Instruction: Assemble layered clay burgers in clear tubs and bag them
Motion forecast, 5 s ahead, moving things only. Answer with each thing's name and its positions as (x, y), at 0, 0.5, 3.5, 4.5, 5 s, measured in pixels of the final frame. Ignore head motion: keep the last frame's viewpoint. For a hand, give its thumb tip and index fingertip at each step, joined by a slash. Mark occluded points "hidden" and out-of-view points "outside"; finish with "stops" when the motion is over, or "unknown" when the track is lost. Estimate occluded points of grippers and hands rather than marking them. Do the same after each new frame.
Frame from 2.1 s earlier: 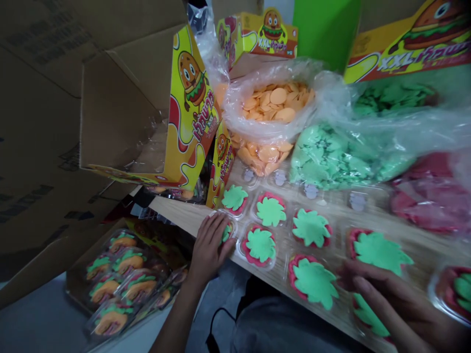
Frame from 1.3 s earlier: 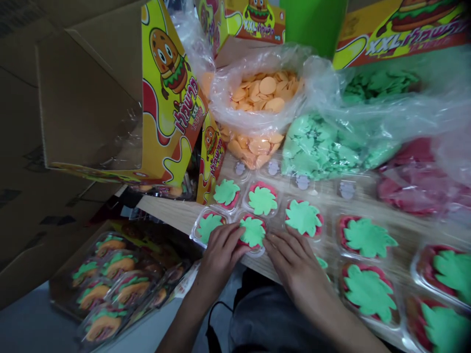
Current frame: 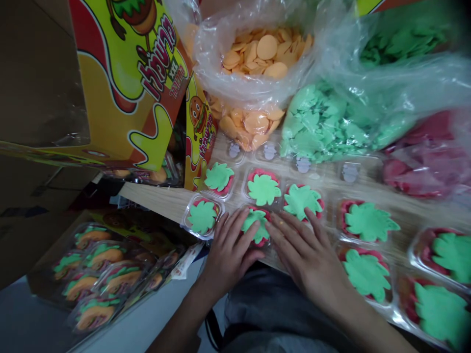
left hand: (261, 254)/(260, 227) (261, 257)/(262, 238) unknown
right hand: (278, 248)/(266, 229) (268, 253)/(262, 233) unknown

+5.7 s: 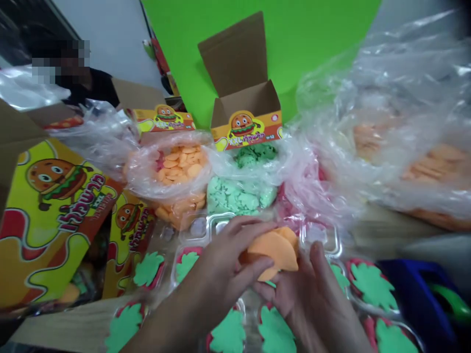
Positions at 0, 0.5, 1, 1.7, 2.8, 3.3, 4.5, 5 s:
orange clay disc: (271, 252) (207, 259) (226, 271) stops
orange clay disc: hidden (303, 276) (288, 271) (272, 265) (276, 267) stops
orange clay disc: hidden (329, 274) (341, 285) (358, 300) (331, 273) stops
left hand: (266, 263)/(275, 233) (204, 264)/(204, 251) (219, 296)/(228, 285) (265, 287)/(272, 286) (334, 309)/(342, 291) (186, 181)/(184, 174) unknown
right hand: (315, 235)/(278, 227) (340, 272)/(316, 246) unknown

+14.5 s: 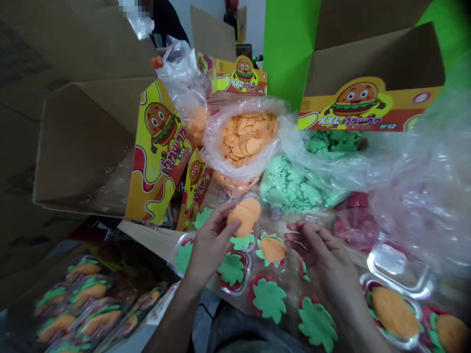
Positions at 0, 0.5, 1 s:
orange clay disc: (241, 220) (243, 238) (238, 230)
orange clay disc: (251, 208) (258, 233) (263, 289)
left hand: (243, 221)/(239, 208) (239, 235)/(244, 222) (232, 222)/(234, 211)
right hand: (307, 228)/(299, 228) (259, 222)/(253, 216) (275, 323)/(264, 314)

